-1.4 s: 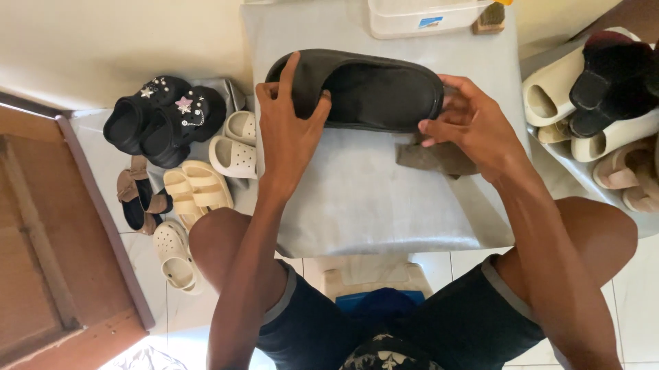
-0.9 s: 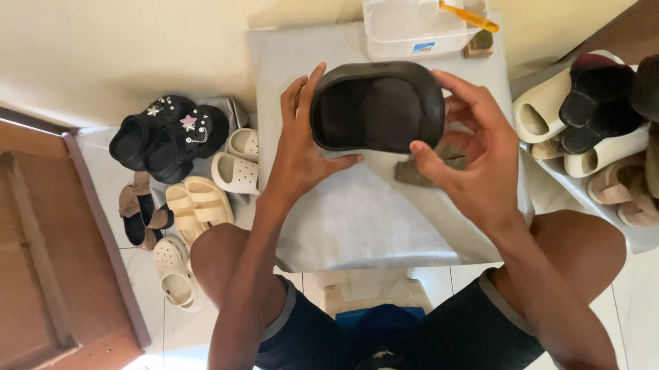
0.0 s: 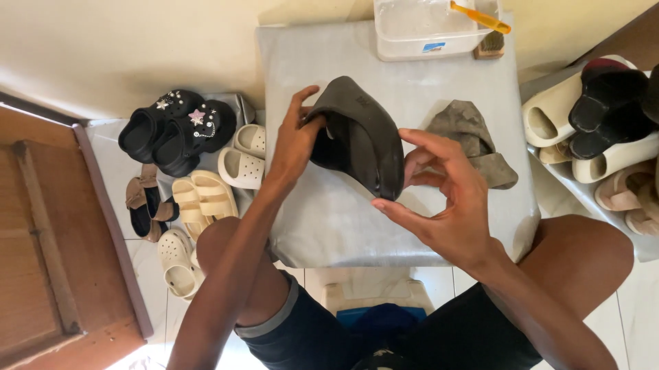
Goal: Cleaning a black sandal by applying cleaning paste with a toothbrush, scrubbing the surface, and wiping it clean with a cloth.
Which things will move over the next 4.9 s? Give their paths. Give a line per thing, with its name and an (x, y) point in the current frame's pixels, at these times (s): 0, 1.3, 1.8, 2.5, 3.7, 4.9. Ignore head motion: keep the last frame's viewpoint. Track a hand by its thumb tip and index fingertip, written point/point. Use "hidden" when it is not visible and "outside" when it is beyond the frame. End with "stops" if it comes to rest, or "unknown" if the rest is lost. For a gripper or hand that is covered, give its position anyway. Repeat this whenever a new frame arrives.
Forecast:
black slide sandal: (356, 136) (346, 135) (350, 122) (356, 129) (355, 120) (361, 123)
orange toothbrush: (481, 17) (477, 21) (492, 21) (498, 42) (519, 32) (470, 130)
left hand: (322, 118)/(319, 88) (324, 112)/(334, 95) (323, 99)/(332, 92) (315, 101)/(314, 81) (316, 92)/(320, 73) (321, 101)/(327, 70)
right hand: (375, 205)/(405, 134) (478, 21)/(475, 11) (500, 15)/(509, 15) (512, 19)/(502, 59) (600, 16)/(529, 34) (545, 100)/(488, 153)

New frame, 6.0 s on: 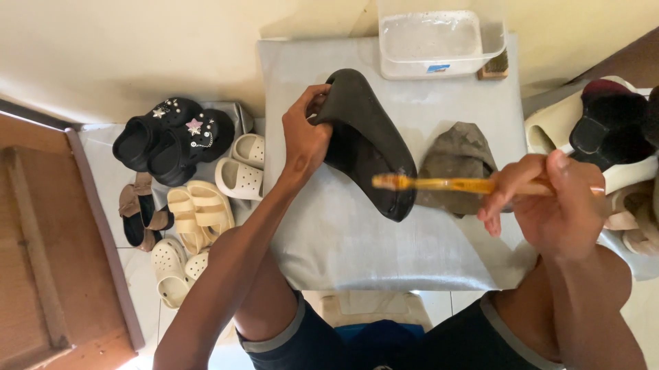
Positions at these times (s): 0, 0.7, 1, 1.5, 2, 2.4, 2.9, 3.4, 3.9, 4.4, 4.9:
black slide sandal: (369, 144) (372, 145) (372, 146) (374, 148) (377, 153) (377, 158) (377, 156) (374, 155) (364, 150) (372, 158) (372, 156)
orange toothbrush: (484, 186) (498, 171) (504, 189) (504, 199) (497, 186) (486, 205) (486, 182) (490, 186) (493, 209) (487, 204) (485, 212)
left hand: (326, 124)/(336, 91) (329, 124)/(340, 91) (330, 126)/(342, 92) (332, 130)/(345, 93) (341, 128)/(348, 95) (344, 132)/(354, 97) (339, 132)/(351, 95) (336, 131)/(351, 94) (334, 123)/(345, 83) (344, 131)/(356, 95) (342, 128)/(356, 96)
right hand: (558, 155)/(495, 202) (580, 149)/(512, 192) (580, 152)/(525, 209) (573, 166)/(515, 216) (555, 155)/(499, 205) (528, 167)/(491, 223) (538, 155)/(491, 201) (549, 154)/(504, 203) (554, 174)/(512, 225) (538, 167)/(498, 220) (544, 172)/(501, 226)

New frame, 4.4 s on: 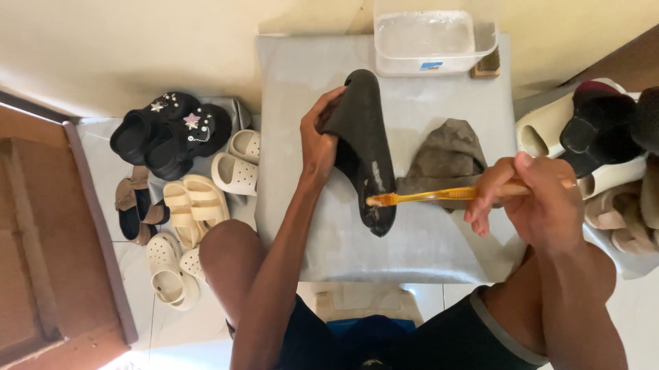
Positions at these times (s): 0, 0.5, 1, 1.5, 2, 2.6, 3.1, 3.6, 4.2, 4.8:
black slide sandal: (364, 151) (364, 149) (365, 149) (355, 145) (349, 141) (351, 142) (351, 144) (362, 152) (366, 160) (345, 148)
orange toothbrush: (471, 192) (468, 200) (475, 196) (455, 179) (448, 174) (439, 169) (436, 134) (447, 156) (456, 183) (428, 152)
left hand: (337, 124)/(348, 89) (335, 121)/(349, 90) (332, 124)/(347, 89) (329, 116)/(341, 91) (321, 114)/(337, 91) (324, 125)/(339, 88) (323, 129)/(338, 89) (331, 127)/(344, 94) (336, 134)/(354, 98) (321, 127)/(339, 92)
right hand: (518, 156)/(481, 208) (523, 161)/(484, 214) (537, 157)/(499, 214) (517, 145)/(490, 197) (506, 137)/(484, 186) (507, 137)/(474, 173) (496, 126)/(467, 143) (506, 130)/(470, 173) (522, 143)/(481, 197) (481, 139)/(455, 160)

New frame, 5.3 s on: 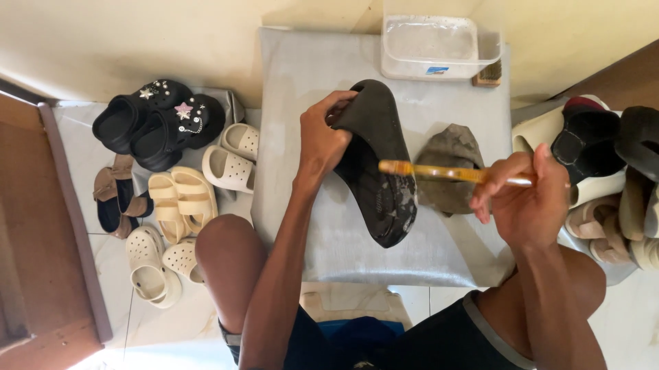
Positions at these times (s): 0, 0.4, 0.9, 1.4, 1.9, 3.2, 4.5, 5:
orange toothbrush: (468, 175) (477, 193) (482, 196) (486, 189) (475, 184) (466, 170) (474, 186) (484, 208)
left hand: (344, 130)/(361, 97) (358, 139)/(370, 101) (357, 139)/(370, 100) (350, 137)/(366, 101) (347, 132)/(363, 100) (335, 131)/(354, 97) (340, 126)/(358, 96) (343, 123)/(356, 96)
right hand: (542, 148)/(491, 193) (539, 167)/(485, 210) (536, 165)/(488, 212) (544, 157)/(498, 207) (530, 154)/(489, 203) (522, 146)/(485, 189) (534, 158)/(491, 207) (557, 175)/(503, 223)

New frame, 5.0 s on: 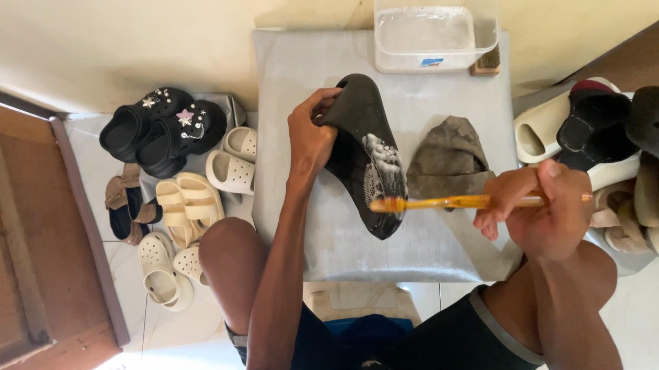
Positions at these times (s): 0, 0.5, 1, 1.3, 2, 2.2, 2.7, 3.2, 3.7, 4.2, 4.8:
black slide sandal: (367, 154) (367, 155) (366, 154) (357, 153) (343, 144) (342, 144) (342, 141) (347, 140) stops
orange toothbrush: (478, 201) (480, 187) (480, 180) (477, 191) (434, 157) (431, 166) (425, 149) (432, 153) (444, 164) (450, 144) (439, 171)
left hand: (335, 121)/(347, 93) (333, 125)/(346, 93) (332, 124)/(346, 93) (327, 124)/(341, 94) (312, 128)/(327, 90) (312, 127)/(327, 91) (312, 124)/(328, 92) (316, 122)/(331, 93) stops
right hand: (551, 164)/(498, 216) (560, 163)/(497, 210) (555, 157)/(496, 204) (552, 160)/(503, 214) (497, 140)/(469, 168) (492, 141)/(467, 175) (477, 141)/(453, 161) (491, 140)/(465, 166) (513, 143)/(480, 178) (512, 136)/(483, 162) (513, 150)/(477, 185)

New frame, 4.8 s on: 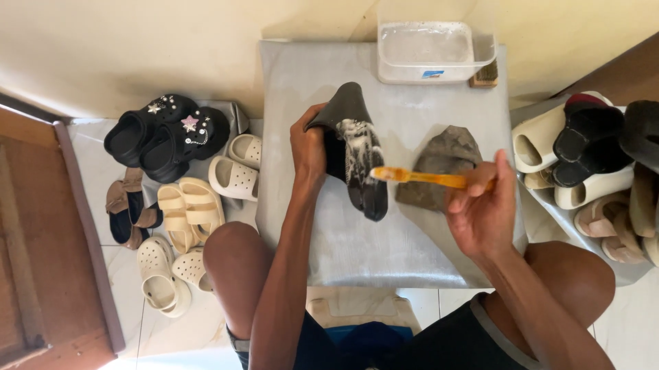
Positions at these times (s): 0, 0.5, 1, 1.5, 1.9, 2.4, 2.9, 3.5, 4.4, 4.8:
black slide sandal: (353, 149) (368, 152) (373, 159) (376, 155) (374, 153) (369, 143) (365, 147) (366, 155) (357, 139) (356, 137)
orange toothbrush: (441, 179) (483, 209) (498, 224) (494, 210) (499, 205) (514, 183) (540, 149) (520, 170) (507, 188) (502, 178)
left hand: (324, 130)/(341, 102) (334, 125)/(347, 104) (335, 131)/(349, 103) (339, 125)/(349, 104) (335, 125)/(347, 101) (325, 119)/(342, 104) (324, 122)/(336, 111) (321, 127)/(336, 111) (315, 120)/(328, 111) (313, 121)/(327, 109)
right hand: (511, 159)/(477, 193) (595, 198)/(517, 243) (594, 212)/(549, 220) (601, 212)/(517, 240) (609, 215)/(509, 241) (612, 137)/(527, 210) (644, 98)/(546, 171) (610, 119)/(535, 192) (603, 136)/(518, 217) (616, 145)/(520, 208)

